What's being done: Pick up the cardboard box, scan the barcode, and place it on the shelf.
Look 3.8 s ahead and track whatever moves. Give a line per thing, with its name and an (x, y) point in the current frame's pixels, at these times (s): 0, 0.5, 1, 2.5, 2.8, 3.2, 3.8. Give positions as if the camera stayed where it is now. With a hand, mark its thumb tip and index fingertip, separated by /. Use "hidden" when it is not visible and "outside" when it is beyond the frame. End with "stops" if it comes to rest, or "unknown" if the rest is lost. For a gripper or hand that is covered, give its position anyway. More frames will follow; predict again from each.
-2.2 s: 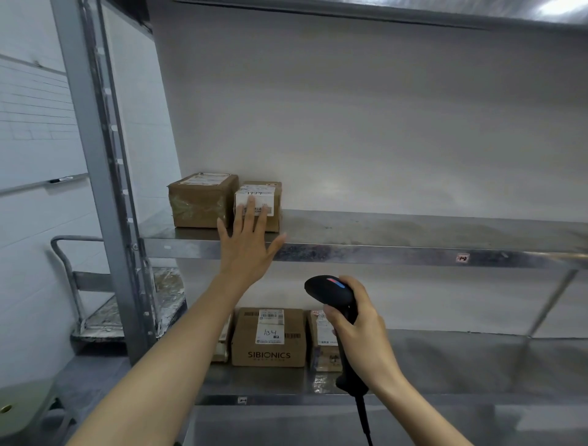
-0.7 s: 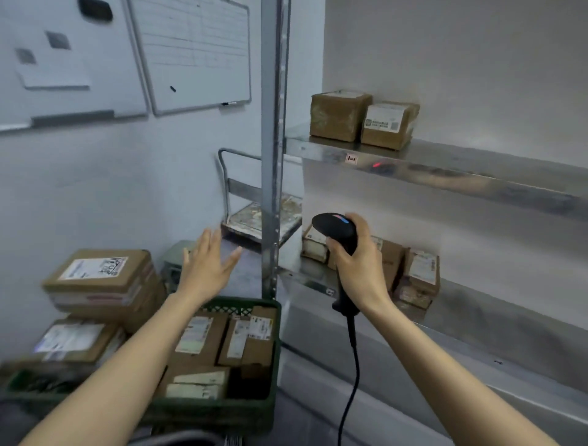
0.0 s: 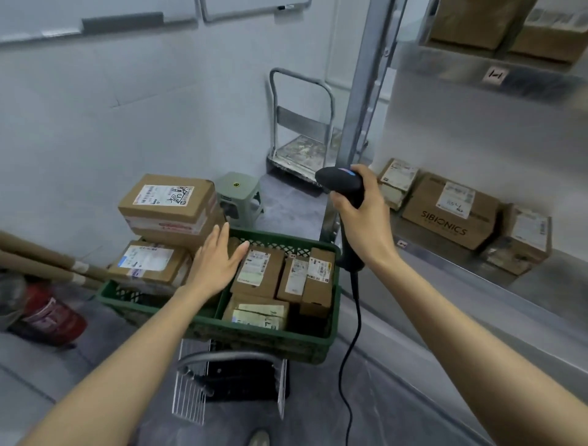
black corded barcode scanner: (349, 193) (358, 217) (374, 247) (377, 275) (377, 274) (375, 273) (369, 274)
left hand: (247, 242)/(225, 221) (287, 266)/(274, 248) (314, 287)/(298, 275) (322, 293)/(305, 275) stops
right hand: (336, 192)/(349, 164) (346, 213)/(361, 194) (364, 248)/(374, 229) (367, 274)/(376, 259) (367, 273)/(376, 257) (364, 271)/(374, 256) (359, 272)/(368, 256)

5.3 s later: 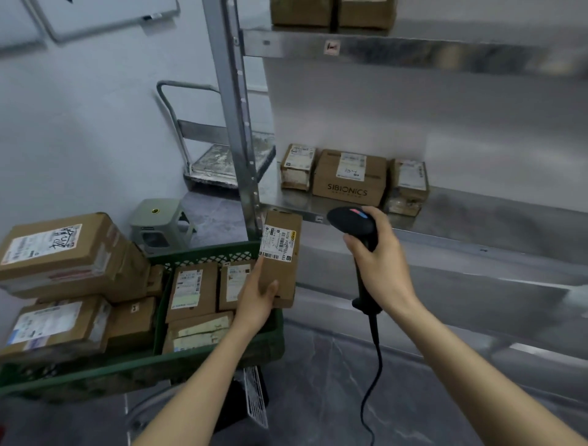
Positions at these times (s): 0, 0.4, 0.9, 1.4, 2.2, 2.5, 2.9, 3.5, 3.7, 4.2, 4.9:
black corded barcode scanner: (362, 235) (516, 258) outside outside outside outside outside outside outside (545, 182) (560, 125)
long narrow cardboard box: (279, 257) (363, 280) (409, 277) (414, 276) (421, 268) (419, 268) (427, 266) (447, 226) (444, 196) (417, 85) (444, 1)
left hand: (286, 275)/(270, 252) (365, 306)/(350, 269) (401, 303)/(381, 258) (396, 296)/(398, 250) (407, 285)/(411, 239) (406, 285)/(409, 239) (411, 283)/(414, 237) (435, 254)/(422, 200) (427, 224)/(420, 167) (392, 118)/(382, 63) (434, 21)/outside
right hand: (348, 235)/(358, 207) (494, 261)/(505, 222) (587, 288)/outside (577, 306)/(586, 260) (562, 303)/(575, 264) (565, 304)/(587, 268) (578, 302)/outside outside outside (511, 184)/(535, 147) (527, 128)/(553, 87)

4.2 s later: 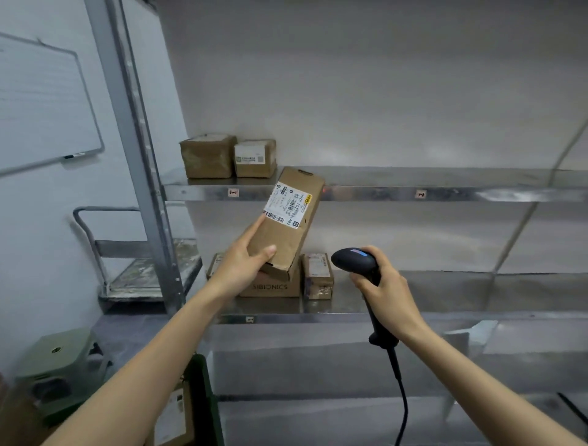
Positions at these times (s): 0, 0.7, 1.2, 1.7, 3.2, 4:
black corded barcode scanner: (367, 271) (365, 237) (361, 231) (359, 230) (357, 226) (317, 237)
long narrow cardboard box: (286, 221) (293, 172) (294, 166) stops
left hand: (273, 243)/(261, 211) (288, 184)/(271, 161) (298, 175)/(276, 157) (305, 183)/(285, 153) (293, 163)/(269, 142) (236, 227)/(207, 203)
right hand: (353, 275)/(355, 253) (352, 240)/(354, 219) (349, 237)/(351, 216) (347, 237)/(348, 216) (345, 233)/(347, 212) (306, 242)/(306, 218)

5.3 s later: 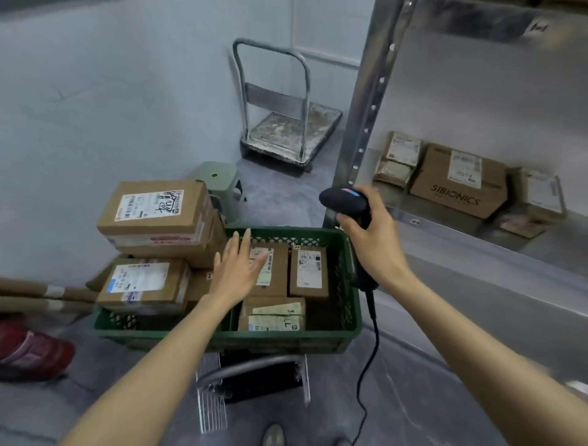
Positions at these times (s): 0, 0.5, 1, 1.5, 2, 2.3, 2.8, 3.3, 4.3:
black corded barcode scanner: (356, 213) (359, 234) (363, 254) (366, 254) (363, 258) stops
cardboard box with large white label and small pink sticker: (310, 270) (310, 270) (310, 270) (310, 269) (313, 270) (316, 271) (320, 272) stops
left hand: (266, 251)/(246, 228) (306, 268)/(289, 255) (310, 274)/(297, 261) (309, 278)/(298, 266) (312, 280)/(299, 262) (315, 284)/(299, 263) (321, 284)/(302, 260) (323, 281)/(303, 259) (321, 280)/(306, 255)
right hand: (340, 214)/(348, 186) (348, 237)/(353, 216) (352, 256)/(358, 238) (356, 256)/(361, 238) (352, 260)/(357, 242) (352, 260)/(357, 243) stops

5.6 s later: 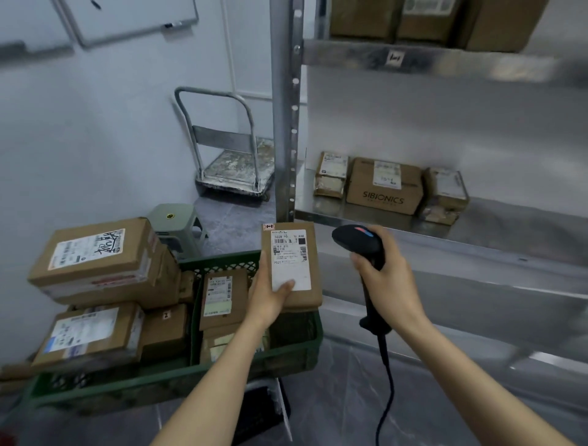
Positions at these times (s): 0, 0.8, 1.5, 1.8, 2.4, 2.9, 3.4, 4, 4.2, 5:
black corded barcode scanner: (368, 252) outside outside outside outside outside outside outside outside outside
cardboard box with large white label and small pink sticker: (291, 265) (459, 288) (519, 268) (522, 264) (517, 258) (553, 220) outside outside outside outside
left hand: (297, 276)/(268, 248) (503, 339)/(446, 281) (565, 319)/(516, 252) (569, 314)/(518, 250) (559, 305)/(511, 241) outside/(552, 193) outside outside outside outside
right hand: (355, 254)/(362, 227) outside outside outside outside outside outside outside outside outside

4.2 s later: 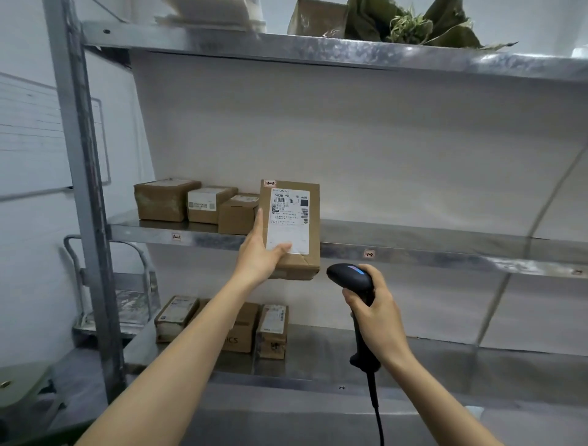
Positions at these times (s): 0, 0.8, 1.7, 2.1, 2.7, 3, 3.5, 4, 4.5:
black corded barcode scanner: (361, 288) (344, 279) (344, 282) (342, 282) (344, 281) (345, 283) (314, 290) (224, 309) (71, 380)
cardboard box with large white label and small pink sticker: (290, 229) (285, 219) (291, 217) (289, 215) (286, 210) stops
left hand: (290, 240)/(261, 204) (293, 228)/(271, 196) (293, 200)/(260, 185) (293, 203)/(255, 181) (285, 202)/(257, 183) (287, 204)/(257, 184) (259, 245)/(226, 218) (134, 310)/(92, 283) outside
right hand: (346, 291)/(352, 267) (330, 281)/(337, 259) (332, 287)/(338, 266) (331, 287)/(336, 266) (333, 288)/(338, 267) (334, 287)/(339, 266) (302, 293)/(307, 269) (210, 314)/(218, 286) (50, 388)/(66, 349)

